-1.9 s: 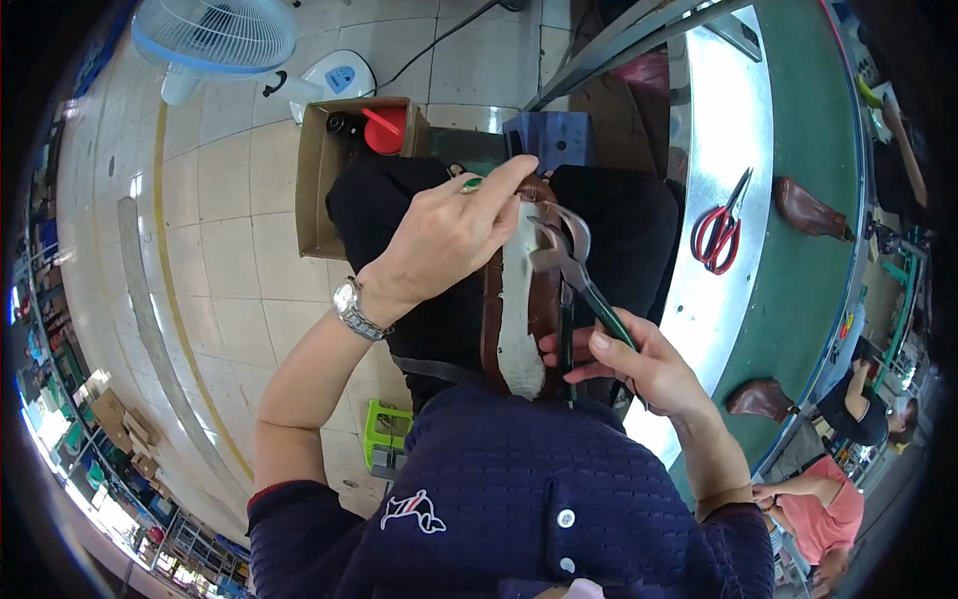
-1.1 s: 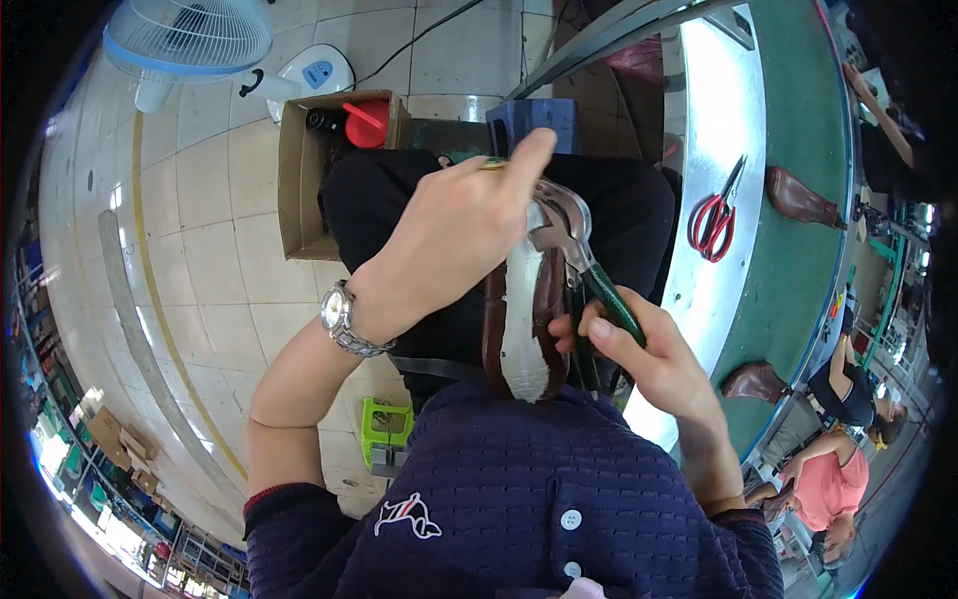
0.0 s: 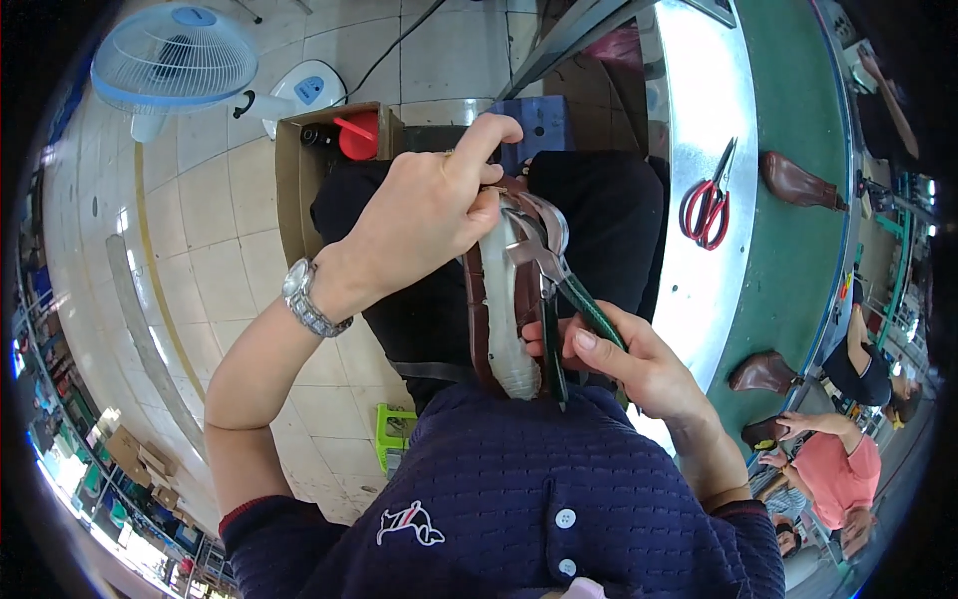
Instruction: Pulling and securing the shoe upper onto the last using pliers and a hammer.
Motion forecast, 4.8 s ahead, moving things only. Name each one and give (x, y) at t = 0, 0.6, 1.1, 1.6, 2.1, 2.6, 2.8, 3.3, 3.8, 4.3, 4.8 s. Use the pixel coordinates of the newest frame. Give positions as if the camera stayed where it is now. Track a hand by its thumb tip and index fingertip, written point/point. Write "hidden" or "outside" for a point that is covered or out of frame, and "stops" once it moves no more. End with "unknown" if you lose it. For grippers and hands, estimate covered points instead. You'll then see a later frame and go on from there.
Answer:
green-handled lasting pliers: (557, 273) (556, 255) (568, 260) (566, 269) (567, 276) (572, 273) (589, 274) (563, 218) (551, 216) (757, 287) (716, 293)
brown leather boot on a last: (506, 292) (505, 288) (510, 294) (507, 290) (506, 287) (505, 292) (505, 291) (510, 288) (502, 287) (588, 257) (702, 227)
left hand: (482, 195)/(503, 143) (486, 182)/(501, 134) (523, 178)/(523, 209) (528, 180)/(521, 214) (504, 171)/(505, 183) (513, 196)/(515, 172) (518, 198)/(511, 170) (518, 246)/(524, 167) (506, 283)/(459, 191) (582, 368)/(561, 186) (650, 294)/(713, 145)
right hand: (575, 332)/(554, 336) (563, 311)/(551, 320) (588, 305)/(579, 323) (587, 317)/(575, 322) (582, 321)/(579, 333) (584, 330)/(586, 336) (607, 330)/(613, 334) (575, 263)/(595, 258) (560, 282)/(588, 288) (758, 355)/(759, 282) (709, 326)/(706, 309)

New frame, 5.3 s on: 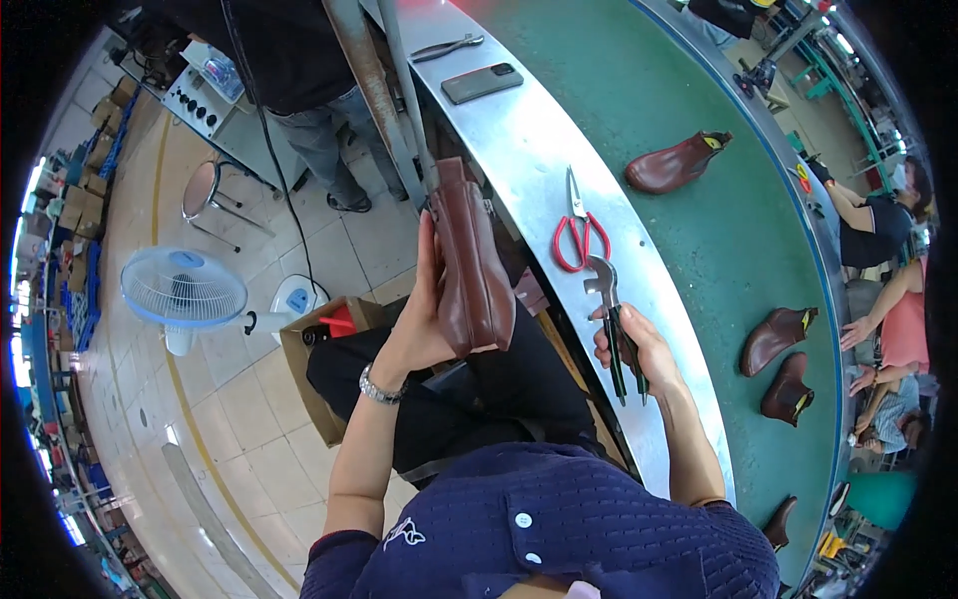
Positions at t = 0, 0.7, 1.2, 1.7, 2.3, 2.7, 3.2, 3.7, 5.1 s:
green-handled lasting pliers: (612, 311) (580, 335) (566, 333) (566, 333) (575, 316) (641, 311) (646, 328) stops
brown leather boot on a last: (473, 267) (484, 276) (494, 287) (485, 276) (492, 250) (471, 248) (481, 295) (494, 360) (738, 267)
left hand: (501, 351)/(428, 215) (512, 344)/(462, 225) (514, 353)/(501, 247) (509, 344)/(461, 218) (519, 322)/(458, 189) (505, 326)/(435, 193) (505, 367)/(436, 253) (498, 432)/(477, 344) (495, 366)/(490, 336)
right hand: (621, 308)/(594, 314) (564, 368)/(552, 337) (546, 351)/(601, 378) (538, 316)/(581, 369) (555, 285)/(569, 348) (638, 323)/(644, 299) (528, 363)/(519, 279) (548, 381)/(533, 347) (707, 158)/(731, 156)

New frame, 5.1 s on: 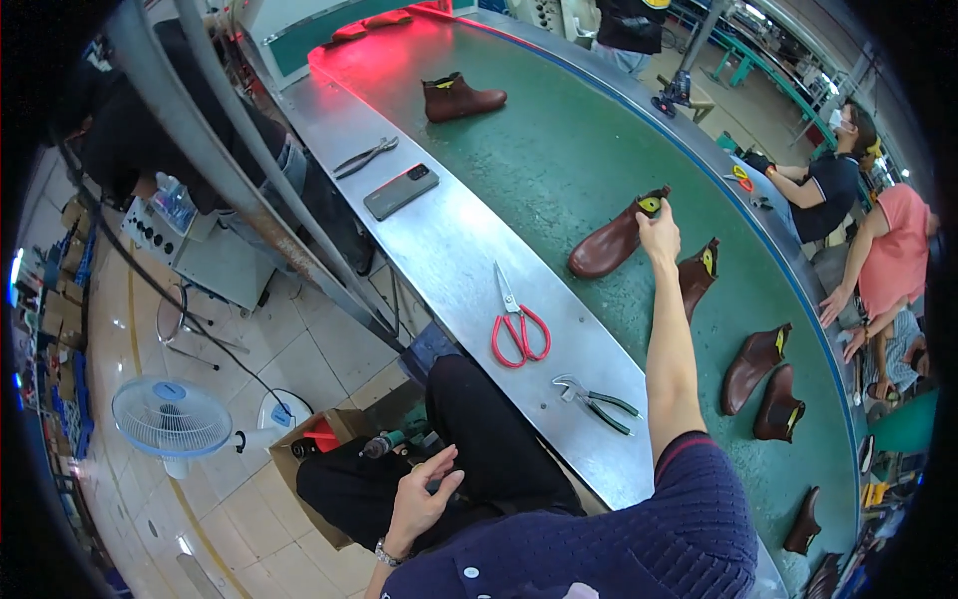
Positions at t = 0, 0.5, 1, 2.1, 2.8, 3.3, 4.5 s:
green-handled lasting pliers: (591, 400) (591, 400) (591, 400) (591, 400) (591, 400) (591, 397) (376, 462)
brown leather boot on a last: (614, 240) (620, 257) (414, 509) (465, 370) (450, 405) (352, 525) (361, 508)
left hand: (459, 476)/(450, 449) (455, 482)/(448, 455) (450, 473)/(437, 427) (485, 421)/(431, 353) (476, 443)/(417, 363) (360, 523)/(359, 506) (355, 451)/(350, 431)
right hand: (640, 213)/(665, 201) (645, 211)/(652, 224) (475, 455)/(469, 437) (478, 280)/(429, 310) (471, 300)/(431, 312) (598, 409)/(606, 378) (404, 470)/(383, 434)

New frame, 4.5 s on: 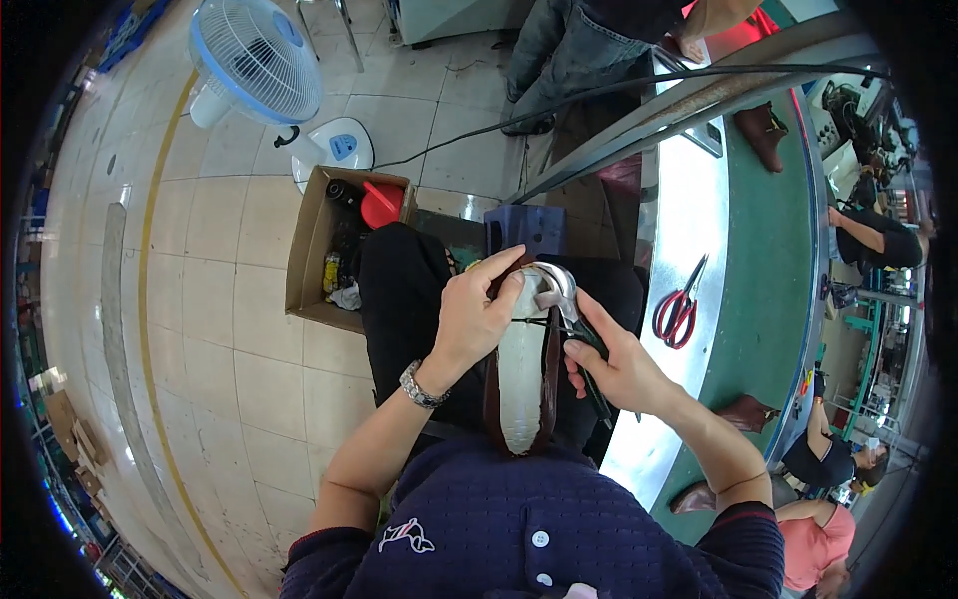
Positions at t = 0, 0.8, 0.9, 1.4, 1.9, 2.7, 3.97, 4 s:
green-handled lasting pliers: (572, 322) (583, 247) (556, 275) (584, 268) (558, 272) (654, 411) stops
red-handled scissors: (680, 308) (680, 308) (680, 308) (680, 308) (680, 308) (676, 301) (593, 415) (609, 415)
brown leather boot on a last: (521, 359) (524, 353) (522, 353) (521, 355) (515, 356) (485, 354) (521, 358) (524, 360)
left hand: (518, 276)/(518, 250) (528, 273)/(521, 250) (524, 270)/(520, 248) (520, 280)/(520, 256) (514, 306)/(502, 248) (438, 369)/(424, 388) (526, 388)/(488, 300) (529, 369)/(494, 283)
right hand: (570, 346)/(568, 289) (585, 300)/(604, 225) (575, 320)/(566, 254) (574, 310)/(570, 238) (577, 305)/(567, 239) (673, 323)/(687, 317) (576, 439)/(587, 450) (587, 443)/(600, 450)

